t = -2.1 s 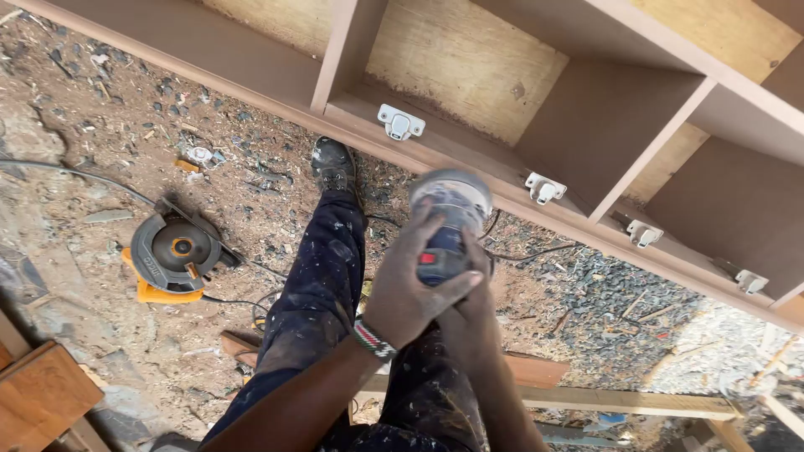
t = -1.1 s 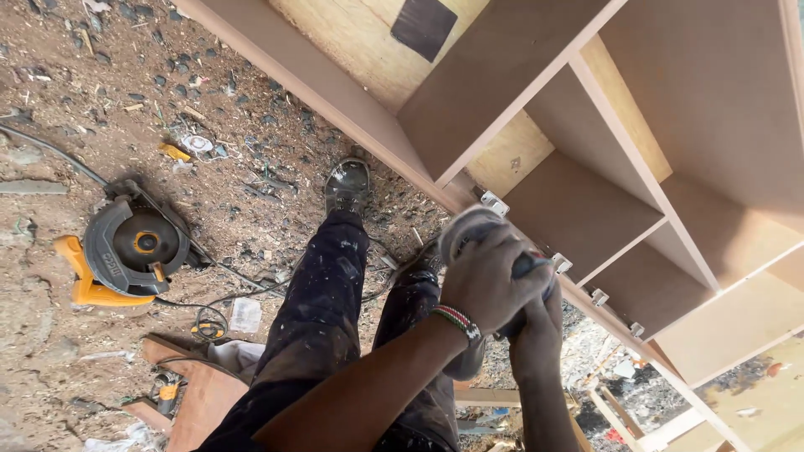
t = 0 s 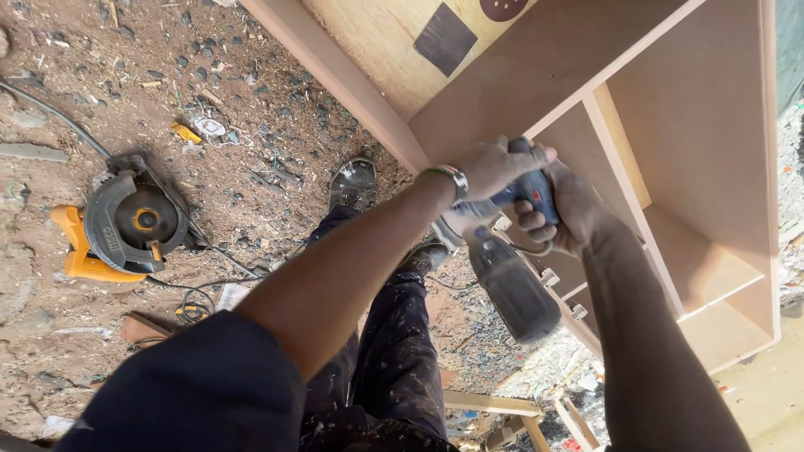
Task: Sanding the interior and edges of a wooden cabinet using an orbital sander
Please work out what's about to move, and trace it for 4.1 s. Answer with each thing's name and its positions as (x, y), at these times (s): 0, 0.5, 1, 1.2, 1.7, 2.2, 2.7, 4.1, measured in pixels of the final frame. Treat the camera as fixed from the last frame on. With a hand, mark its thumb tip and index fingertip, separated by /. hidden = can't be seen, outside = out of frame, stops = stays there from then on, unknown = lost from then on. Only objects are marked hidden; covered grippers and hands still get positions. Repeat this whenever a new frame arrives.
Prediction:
blue orbital sander: (499, 207) (535, 271) (494, 213) (477, 178) (521, 290) (436, 261) (486, 291) (379, 201)
left hand: (557, 152)/(509, 173) (591, 213)/(546, 227) (542, 138)/(509, 161) (510, 94)/(518, 112) (531, 313)/(534, 286) (439, 281)/(421, 263) (499, 317)/(479, 281) (390, 213)/(364, 181)
right hand: (537, 148)/(513, 197) (575, 224)/(548, 263) (523, 150)/(495, 193) (514, 97)/(490, 156) (523, 324)/(533, 301) (399, 304)/(438, 281) (448, 322)/(470, 313) (340, 242)/(364, 225)

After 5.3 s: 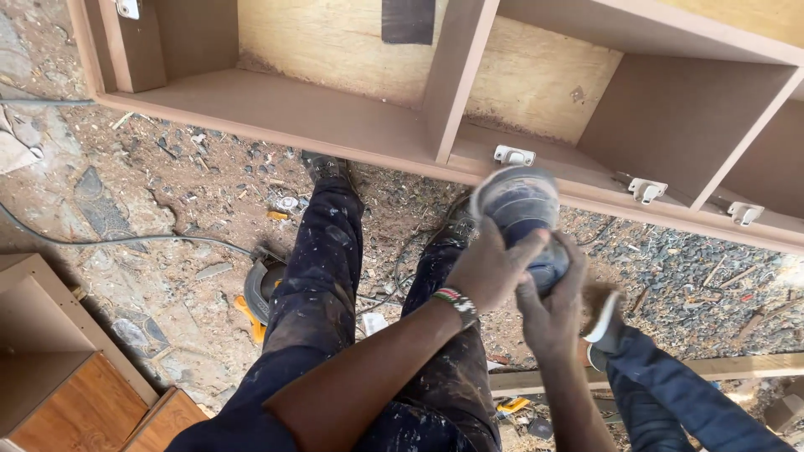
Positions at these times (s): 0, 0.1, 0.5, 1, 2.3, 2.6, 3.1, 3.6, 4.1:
blue orbital sander: (523, 226) (481, 218) (378, 194) (509, 210) (423, 224) (418, 217) (399, 151) (404, 130) (369, 203)
left hand: (566, 244)/(516, 234) (489, 252)/(466, 218) (359, 184)/(360, 167) (515, 178)/(512, 175) (412, 252)/(405, 208) (417, 241)/(405, 215) (374, 111)/(392, 144) (414, 48)/(424, 72) (389, 237)/(391, 187)
right hand: (523, 268)/(559, 230) (467, 265)/(505, 221) (362, 234)/(396, 187) (525, 155)/(530, 184) (402, 268)/(424, 256) (405, 273)/(426, 252) (382, 199)/(417, 135) (385, 104)/(412, 84) (355, 260)/(400, 179)

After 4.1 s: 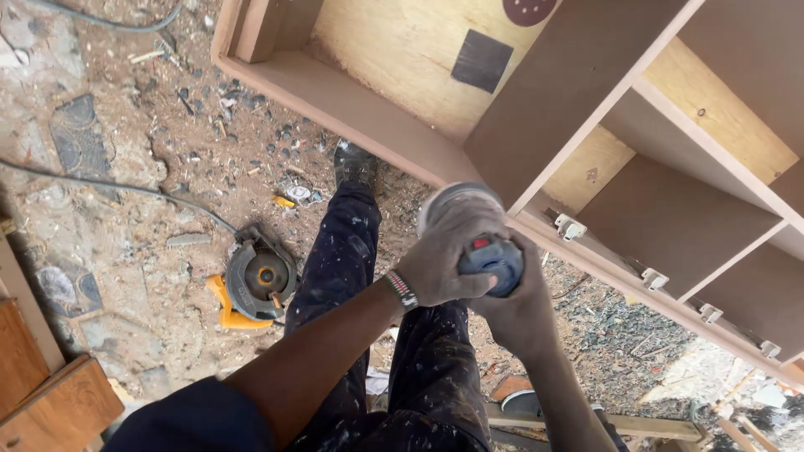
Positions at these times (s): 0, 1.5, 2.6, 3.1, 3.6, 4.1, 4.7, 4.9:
blue orbital sander: (477, 245) (459, 203) (464, 244) (473, 246) (498, 222) (427, 127) (298, 51) (330, 89)
left hand: (498, 283)/(507, 238) (495, 221)/(499, 191) (473, 275)/(476, 256) (490, 264)/(480, 249) (472, 217)/(482, 264) (232, 68)/(312, 103) (228, 98)/(313, 118) (210, 46)/(283, 88)
right hand: (452, 293)/(504, 229) (440, 228)/(507, 193) (443, 284)/(473, 266) (438, 290)/(477, 270) (482, 263)/(524, 210) (431, 105)/(455, 80) (286, 28)/(329, 4) (330, 69)/(372, 38)

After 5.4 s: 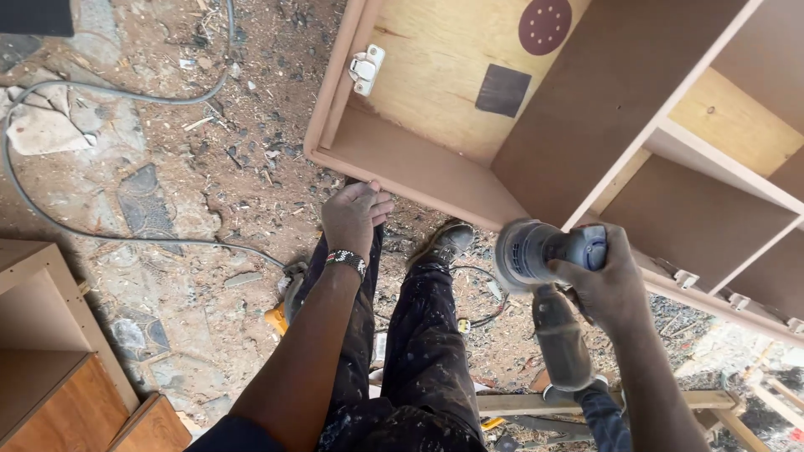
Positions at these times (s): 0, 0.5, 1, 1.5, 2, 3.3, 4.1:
blue orbital sander: (545, 256) (404, 234) (341, 210) (446, 243) (484, 249) (518, 119) (495, 110)
left hand: (378, 183)/(379, 186) (406, 242)/(411, 257) (335, 219)/(336, 219) (451, 230)/(456, 250) (505, 243)/(475, 249) (440, 18)/(470, 19) (453, 23)/(474, 29)
right hand: (555, 265)/(589, 234) (370, 300)/(370, 260) (315, 261)/(320, 240) (418, 310)/(426, 284) (465, 307)/(465, 277) (554, 122)/(560, 117) (522, 113)/(533, 102)

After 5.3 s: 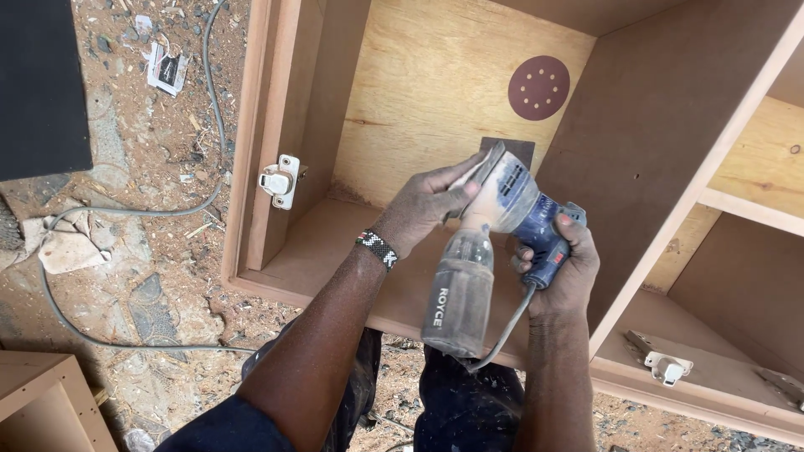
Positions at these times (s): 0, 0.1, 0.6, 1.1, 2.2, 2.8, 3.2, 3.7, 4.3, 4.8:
blue orbital sander: (518, 211) (520, 202) (509, 193) (471, 165) (453, 140) (499, 144) (491, 144) (459, 178) (454, 182) (449, 172)
worn pale sanding disc: (472, 173) (465, 173) (408, 133) (402, 147) stops
maroon sanding disc: (539, 88) (539, 88) (539, 88) (539, 88) (513, 116) (568, 99) (583, 113) (501, 133) (499, 143) (506, 122)
left hand: (487, 187)/(487, 156) (466, 163)/(475, 154) (492, 167)/(501, 180) (491, 198)/(477, 179) (450, 180)/(422, 134) (498, 152)/(479, 113) (466, 136)/(469, 115) (451, 126)/(470, 131) (448, 128)/(468, 127) (442, 110)/(465, 108)
right hand: (561, 213)/(552, 213) (575, 211)/(560, 210) (562, 200)/(535, 199) (512, 158)/(497, 174) (508, 138)/(543, 125) (591, 128)/(571, 115) (616, 138)/(622, 131) (541, 144)/(552, 145) (533, 153)/(541, 142) (542, 143)/(551, 145)

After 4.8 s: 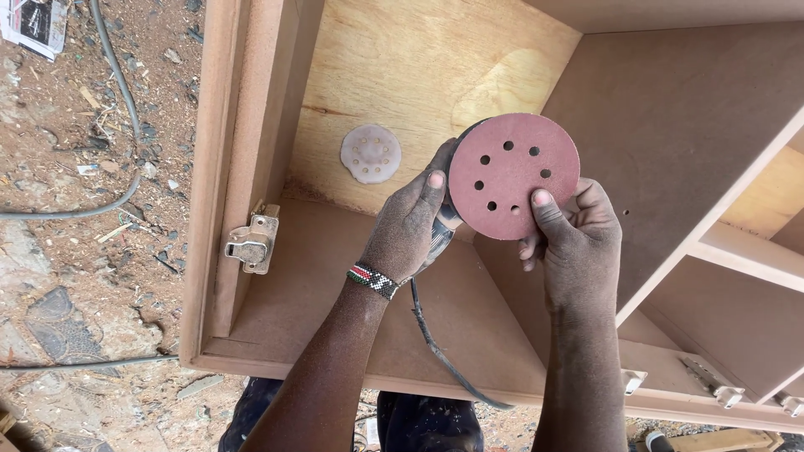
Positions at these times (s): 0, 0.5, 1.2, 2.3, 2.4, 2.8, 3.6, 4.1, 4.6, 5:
blue orbital sander: (446, 223) (442, 223) (440, 223) (437, 222) (437, 224) (438, 224) (450, 208) (467, 218) (460, 215) (464, 221)
maroon sanding disc: (514, 176) (509, 170) (502, 170) (499, 169) (498, 170) (494, 171) (487, 170) (477, 152) (469, 158) (473, 182)
left hand: (444, 159)/(462, 144) (439, 157)/(461, 151) (434, 154)/(462, 150) (429, 159)/(458, 163) (428, 161)/(458, 166) (431, 160)/(456, 161) (474, 234)/(455, 142) (490, 230)/(461, 154) (487, 232)/(455, 157) (481, 234)/(457, 162)
right hand: (543, 192)/(550, 191) (535, 192)/(543, 191) (524, 193)/(534, 194) (523, 191)/(534, 187) (523, 188)/(537, 182) (523, 188)/(559, 163) (490, 164)/(483, 173) (453, 123)/(496, 95) (443, 128)/(494, 95) (466, 131)/(500, 100)

